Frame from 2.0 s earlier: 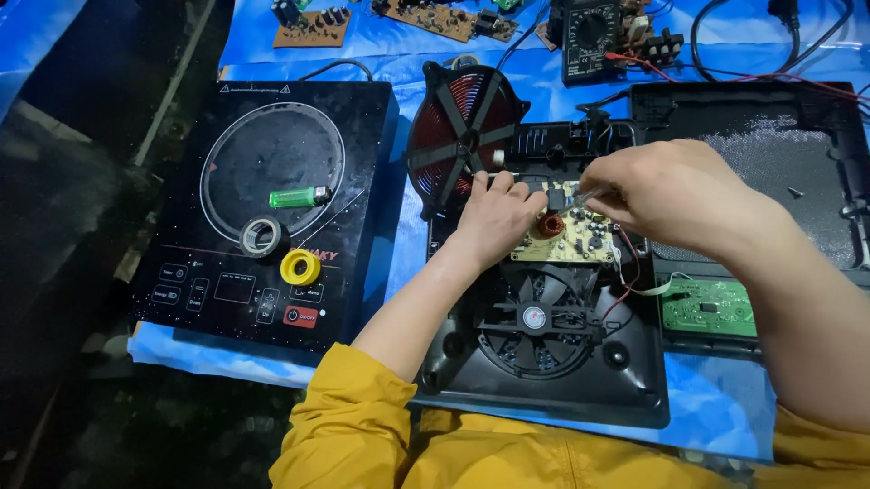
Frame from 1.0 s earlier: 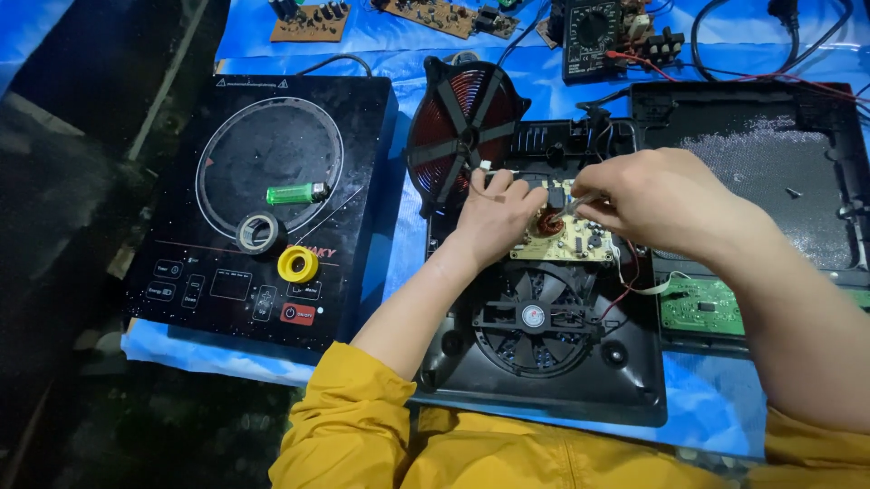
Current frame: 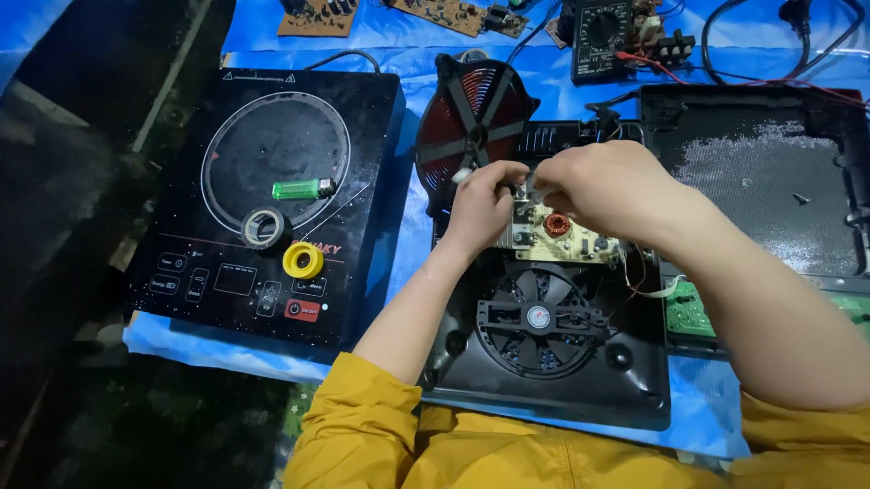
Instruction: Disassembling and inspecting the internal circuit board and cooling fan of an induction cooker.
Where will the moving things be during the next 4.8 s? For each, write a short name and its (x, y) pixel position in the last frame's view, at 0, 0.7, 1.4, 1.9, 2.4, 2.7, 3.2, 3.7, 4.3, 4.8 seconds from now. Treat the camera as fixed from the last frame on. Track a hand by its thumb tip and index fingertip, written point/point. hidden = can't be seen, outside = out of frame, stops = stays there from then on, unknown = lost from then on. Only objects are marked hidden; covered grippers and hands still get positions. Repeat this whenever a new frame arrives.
metal tweezers: (541, 193) (539, 186) (537, 187) (537, 186) (539, 187) (539, 187) (536, 187) (531, 190) (531, 177) (531, 178)
left hand: (503, 190)/(527, 170) (506, 201)/(530, 186) (530, 205)/(534, 190) (535, 204)/(536, 192) (534, 205)/(538, 195) (533, 206)/(535, 194) (533, 208)/(536, 195) (532, 204)/(534, 186) (534, 197)/(529, 182) (536, 199)/(536, 192)
right hand: (549, 198)/(547, 195) (549, 194)/(543, 189) (545, 190)/(543, 185) (537, 180)/(542, 179) (538, 185)/(543, 183) (537, 182)/(540, 181) (537, 178)/(544, 183) (536, 187)/(534, 187) (520, 190)/(516, 168) (523, 185)/(528, 182)

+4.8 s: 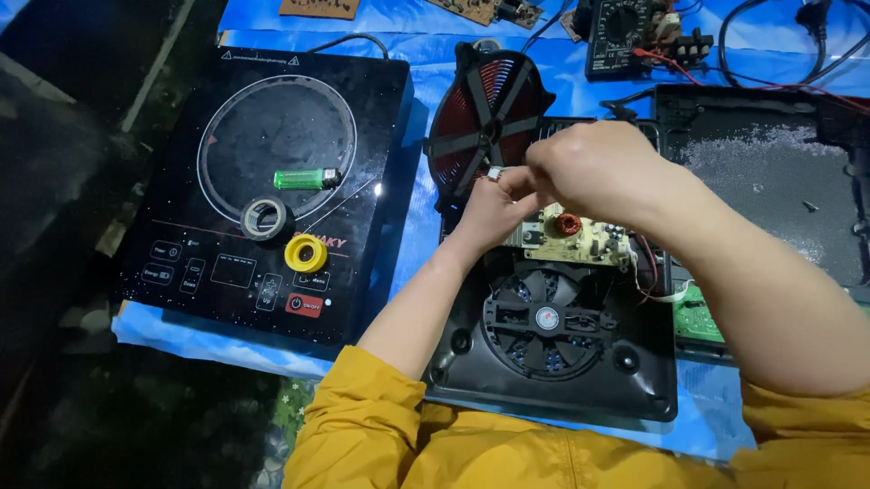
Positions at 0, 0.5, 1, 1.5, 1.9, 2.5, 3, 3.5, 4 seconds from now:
metal tweezers: (552, 177) (552, 178) (555, 171) (558, 164) (558, 185) (557, 190) (556, 194) (602, 201) (611, 205)
left hand: (552, 199)/(553, 191) (551, 202)/(548, 190) (554, 201)/(552, 191) (552, 203)/(549, 195) (553, 200)/(549, 185) (557, 200)/(545, 183) (565, 216)/(551, 168) (536, 212)/(533, 211) (528, 200)/(523, 189)
right hand: (543, 184)/(548, 181) (543, 195)/(539, 167) (551, 185)/(544, 180) (547, 179)/(549, 150) (541, 163)/(552, 153) (542, 183)/(548, 185) (557, 182)/(552, 193) (626, 199)/(613, 189) (640, 210)/(628, 194)

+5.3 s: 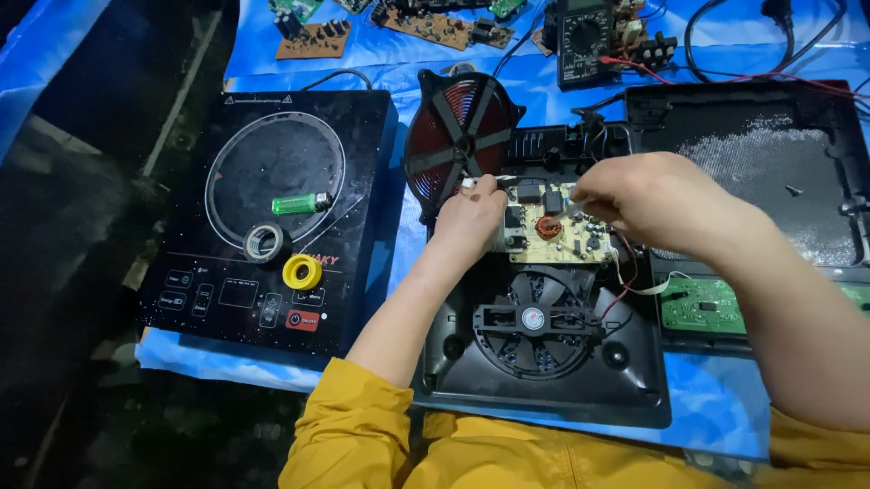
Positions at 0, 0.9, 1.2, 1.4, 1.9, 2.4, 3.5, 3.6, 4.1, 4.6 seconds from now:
metal tweezers: (574, 208) (534, 211) (530, 213) (530, 213) (529, 213) (528, 213) hidden hidden hidden hidden
left hand: (489, 211)/(493, 203) (530, 230)/(536, 214) (531, 227)/(537, 213) (529, 228)/(534, 219) (528, 224)/(525, 225) (527, 228)/(531, 212) (538, 235)/(528, 209) (537, 235)/(533, 209) (535, 230)/(539, 213) (535, 231)/(537, 216)
right hand: (604, 215)/(585, 200) (537, 217)/(536, 215) (537, 217)/(537, 216) (532, 220)/(532, 219) (524, 222)/(524, 221) (526, 217)/(532, 215) (523, 214)/(526, 213) (523, 213)/(524, 215) (526, 203)/(539, 201) (526, 214)/(535, 216)

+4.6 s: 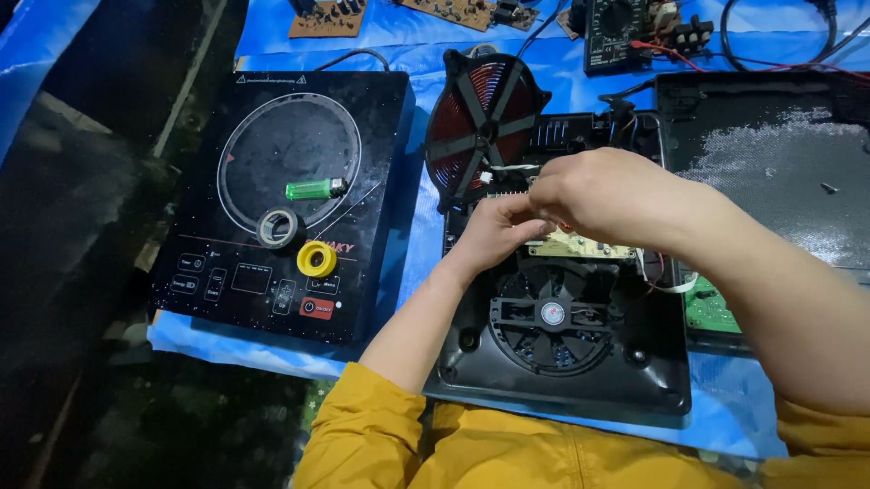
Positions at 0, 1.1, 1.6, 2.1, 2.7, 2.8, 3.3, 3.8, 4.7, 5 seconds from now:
metal tweezers: hidden (544, 198) (542, 192) (545, 201) (548, 211) (547, 215) (624, 207) (630, 222) (651, 234) (650, 236)
left hand: (550, 229)/(552, 214) (548, 229)/(542, 208) (546, 227)/(542, 207) (547, 224)/(540, 207) (547, 237)/(545, 203) (543, 235)/(546, 216) (523, 231)/(524, 229) (535, 227)/(529, 222) (529, 229)/(524, 225) (526, 236)/(526, 225)
right hand: (543, 212)/(552, 214) (537, 215)/(553, 202) (538, 203)/(561, 198) (544, 205)/(555, 201) (559, 211)/(553, 211) (559, 205)/(552, 212) (668, 203)/(650, 192) (671, 221)/(659, 201) (691, 234)/(678, 215) (688, 237)/(678, 218)

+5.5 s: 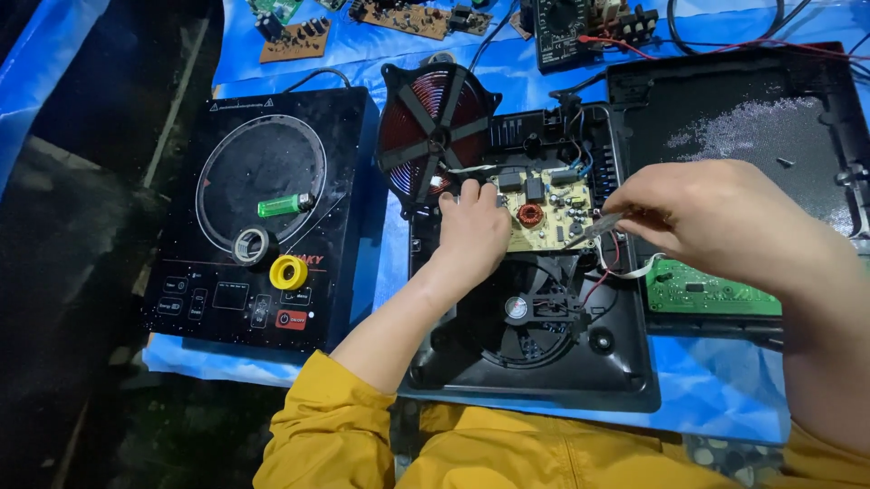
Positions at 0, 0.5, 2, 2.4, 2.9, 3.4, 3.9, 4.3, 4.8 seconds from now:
metal tweezers: (598, 227) (600, 233) (591, 244) (590, 243) (587, 246) (586, 246) (585, 251) (582, 248) (570, 248)
right hand: (625, 230)/(618, 210) (632, 231)/(620, 213) (619, 245)/(607, 225) (618, 244)/(606, 223) (613, 245)/(602, 225) (612, 247)/(601, 226) (613, 249)/(601, 231) (606, 248)/(597, 230) (593, 246)/(581, 231)

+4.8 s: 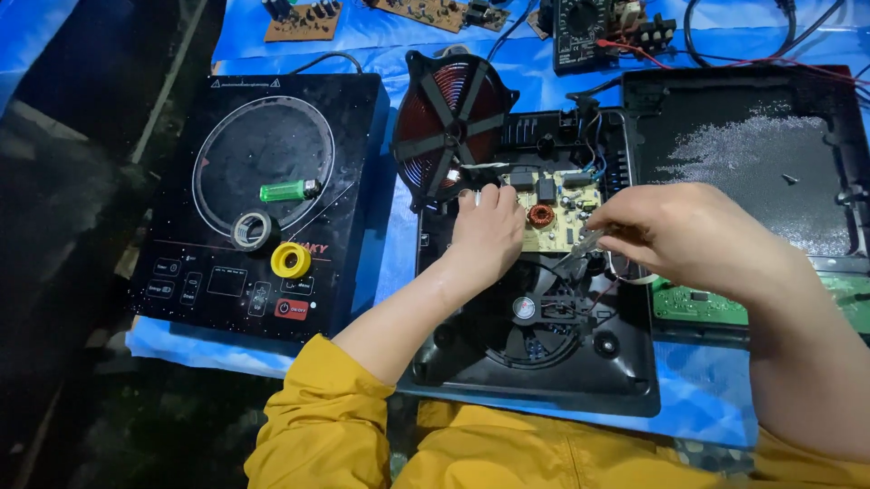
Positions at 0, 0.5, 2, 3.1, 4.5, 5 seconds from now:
metal tweezers: (583, 246) (592, 241) (517, 196) (517, 187) (509, 180) (501, 193)
left hand: (510, 228)/(506, 216) (511, 225)/(503, 219) (515, 220)/(523, 210) (517, 218)/(511, 208) (528, 213)/(518, 208) (518, 220)/(522, 205)
right hand: (607, 245)/(595, 229) (617, 239)/(607, 219) (520, 193)/(533, 198) (512, 206)/(515, 189) (495, 215)/(498, 163) (544, 209)/(492, 180)

